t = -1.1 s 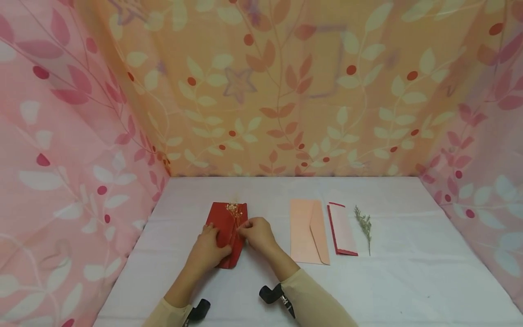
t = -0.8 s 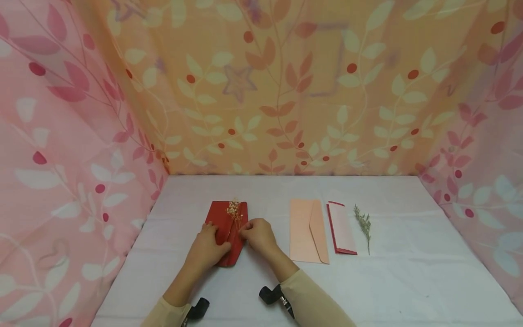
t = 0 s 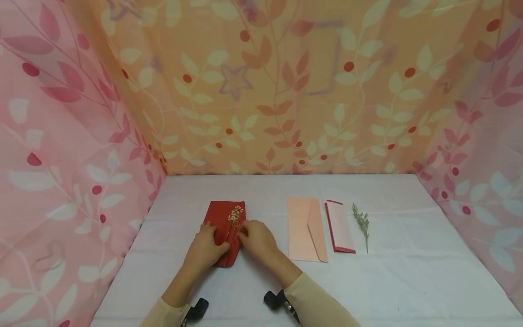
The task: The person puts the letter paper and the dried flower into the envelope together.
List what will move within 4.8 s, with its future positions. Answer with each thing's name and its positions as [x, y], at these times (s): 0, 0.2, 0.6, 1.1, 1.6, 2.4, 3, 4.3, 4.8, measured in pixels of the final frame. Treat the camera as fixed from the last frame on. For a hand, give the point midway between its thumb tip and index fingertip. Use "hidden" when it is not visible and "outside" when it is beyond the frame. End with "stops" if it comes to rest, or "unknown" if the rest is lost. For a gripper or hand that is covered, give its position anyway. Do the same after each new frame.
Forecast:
right hand: [237, 236] [235, 227] [234, 234] [230, 237] [229, 237] [229, 238] [235, 228] [230, 241] [224, 239]

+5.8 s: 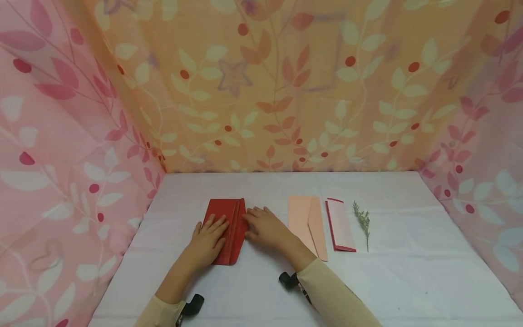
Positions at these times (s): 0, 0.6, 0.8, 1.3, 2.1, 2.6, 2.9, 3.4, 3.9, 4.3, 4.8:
left hand: [225, 233] [225, 233] [223, 231] [224, 228] [233, 232] [254, 244] [268, 247] [292, 247] [300, 241] stops
right hand: [243, 225] [234, 231] [232, 236] [238, 240] [280, 234] [313, 233] [327, 234] [338, 234] [332, 235] [327, 236] [318, 238]

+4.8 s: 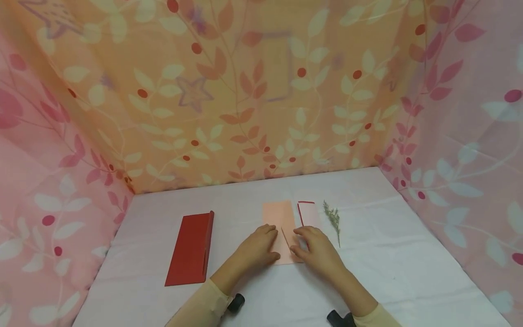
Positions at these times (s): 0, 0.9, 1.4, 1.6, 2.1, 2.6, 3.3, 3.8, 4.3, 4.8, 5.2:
left hand: [276, 245] [272, 252] [272, 251] [273, 250] [271, 248] [264, 254] [268, 247] [266, 249] [267, 250] [272, 250] [275, 245]
right hand: [292, 241] [286, 245] [292, 239] [295, 237] [298, 239] [293, 246] [288, 251] [287, 254] stops

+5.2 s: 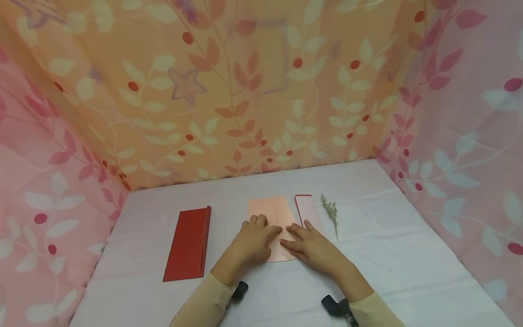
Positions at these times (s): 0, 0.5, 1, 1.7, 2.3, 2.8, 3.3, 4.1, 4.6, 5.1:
folded pink letter paper with red border: [307, 216] [307, 216] [309, 218] [311, 216] [303, 217] [298, 226] [295, 229] [289, 226] [286, 227] [283, 228]
left hand: [272, 239] [270, 241] [272, 241] [279, 250] stops
right hand: [285, 249] [287, 245] [321, 232] [322, 229] [318, 225] [310, 231] [304, 232] [291, 232] [293, 239] [288, 247]

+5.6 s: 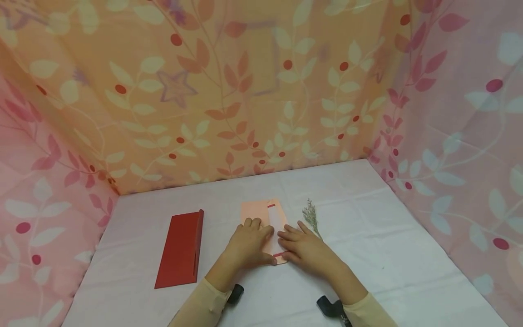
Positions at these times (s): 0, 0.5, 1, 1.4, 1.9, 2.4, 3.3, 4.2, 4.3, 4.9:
left hand: [273, 248] [251, 251] stops

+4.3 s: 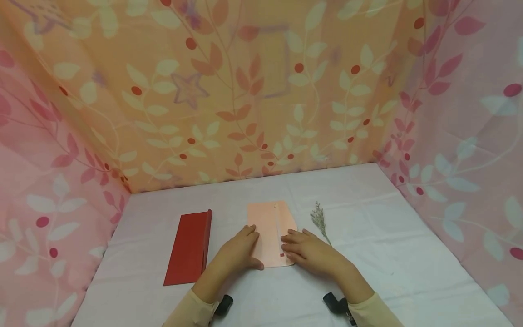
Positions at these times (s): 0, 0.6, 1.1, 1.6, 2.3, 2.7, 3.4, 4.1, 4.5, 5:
green dried flower sprig: [319, 219] [319, 219] [319, 219] [319, 219] [319, 219] [319, 219] [318, 224] [305, 215] [293, 213] [292, 214]
left hand: [260, 253] [260, 253] [264, 250] [273, 240] stops
right hand: [283, 252] [283, 256] [284, 255] [284, 254] [286, 249] [321, 223] [323, 237] [304, 228] [288, 224] [285, 225]

